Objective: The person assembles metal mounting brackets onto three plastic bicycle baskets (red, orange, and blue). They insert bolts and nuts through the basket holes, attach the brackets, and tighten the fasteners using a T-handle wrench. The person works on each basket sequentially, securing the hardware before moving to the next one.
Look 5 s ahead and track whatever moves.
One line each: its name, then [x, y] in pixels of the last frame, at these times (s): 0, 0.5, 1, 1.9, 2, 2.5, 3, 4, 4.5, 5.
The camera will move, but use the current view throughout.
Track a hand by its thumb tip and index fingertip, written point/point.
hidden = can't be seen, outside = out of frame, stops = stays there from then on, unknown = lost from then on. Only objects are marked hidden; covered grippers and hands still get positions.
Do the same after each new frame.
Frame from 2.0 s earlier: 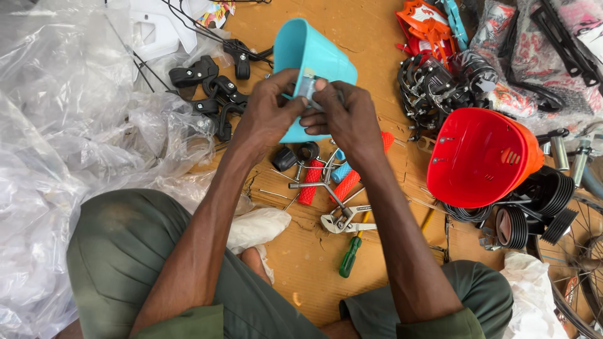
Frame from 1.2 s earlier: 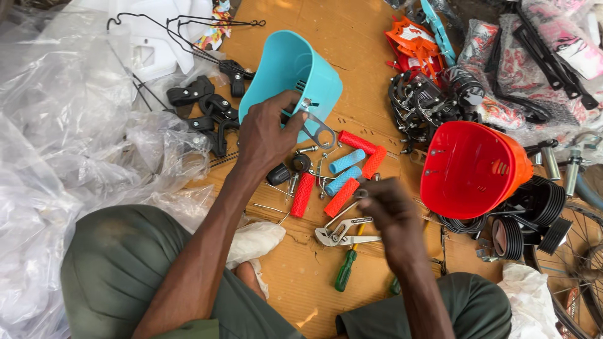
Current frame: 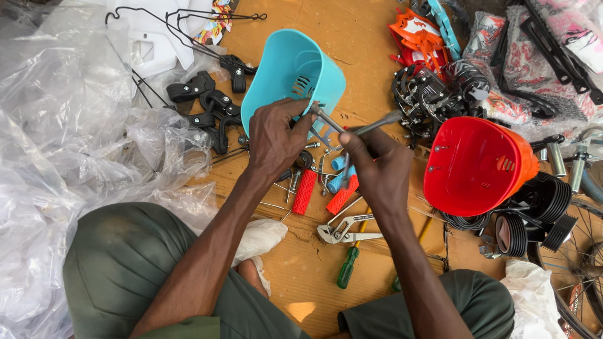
light blue plastic basket with metal bracket: [293, 77] [292, 78] [292, 79] [291, 76] [291, 77] [290, 75] [304, 75] [298, 53] [293, 58] [301, 65]
three-way metal socket wrench: [346, 136] [344, 140] [339, 146] [331, 140] [324, 141] [331, 139] [327, 165] [330, 151] [320, 154] [314, 162]
left hand: [315, 114]/[317, 102] [311, 114]/[311, 107] [306, 116]/[298, 116] [304, 119]/[296, 117] [303, 117]/[296, 117] [304, 116]/[295, 113] [307, 116]/[294, 119] [300, 100]/[295, 94] [296, 103]/[293, 103] [296, 108]/[295, 110]
right hand: [345, 137]/[347, 135] [346, 154]/[357, 127] [351, 131]/[331, 156] [335, 152]/[332, 133] [331, 154]/[328, 137] [338, 130]/[323, 140] [324, 171]/[330, 161] [334, 155]/[347, 149] [334, 142]/[308, 161] [312, 173]/[339, 152]

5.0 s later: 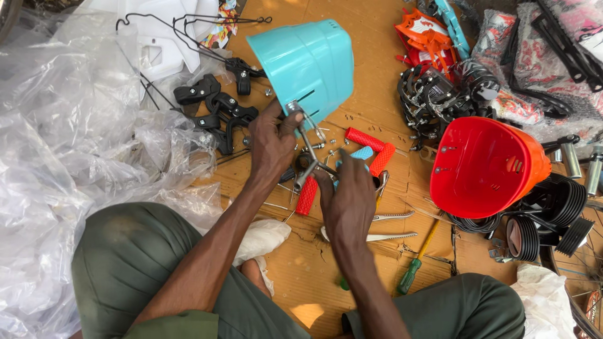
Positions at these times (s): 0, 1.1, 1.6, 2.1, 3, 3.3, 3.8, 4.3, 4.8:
light blue plastic basket with metal bracket: [303, 68] [311, 75] [324, 79] [324, 80] [323, 82] [327, 85] [321, 83] [309, 81] [318, 104]
three-way metal socket wrench: [316, 162] [318, 164] [318, 159] [317, 163] [313, 164] [312, 162] [313, 169] [310, 205] [310, 205]
nested red and orange plastic baskets: [487, 168] [487, 168] [487, 168] [487, 168] [487, 168] [487, 168] [487, 168] [485, 167] [515, 173]
left hand: [299, 109]/[298, 112] [309, 116]/[300, 115] [302, 123]/[300, 124] [302, 124]/[299, 125] [310, 121]/[296, 128] [310, 124]/[302, 130] [306, 123]/[301, 123] [284, 131]/[302, 121] [294, 128]/[286, 104]
right hand: [315, 173]/[341, 152] [320, 174]/[327, 152] [319, 166]/[318, 161] [328, 158]/[312, 160] [319, 177]/[320, 155] [322, 179]/[319, 163] [315, 173]/[311, 174] [435, 191]/[489, 184] [533, 202]/[556, 171]

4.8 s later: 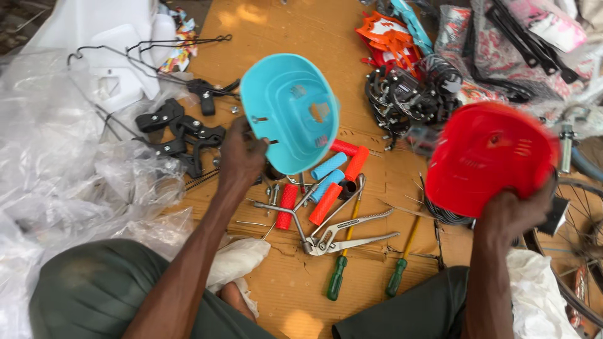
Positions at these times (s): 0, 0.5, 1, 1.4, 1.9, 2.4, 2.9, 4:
light blue plastic basket with metal bracket: [289, 111] [292, 95] [305, 109] [299, 105] [328, 83] [439, 30] outside [398, 12]
nested red and orange plastic baskets: [490, 160] [310, 140] [305, 150] [291, 150] [336, 136] [494, 62] outside [439, 8]
left hand: [268, 139]/[258, 115] [209, 117]/[261, 124] [230, 117]/[265, 124] [247, 115]/[257, 117] [284, 141]/[278, 104] [266, 121]/[264, 130] [272, 135]/[266, 144] [271, 135]/[263, 132]
right hand: [512, 187]/[530, 154] [369, 125]/[373, 86] [335, 156]/[346, 111] [337, 163]/[351, 122] [359, 167]/[363, 150] [468, 109]/[476, 89] [444, 20]/[443, 7] [459, 9]/[479, 7]

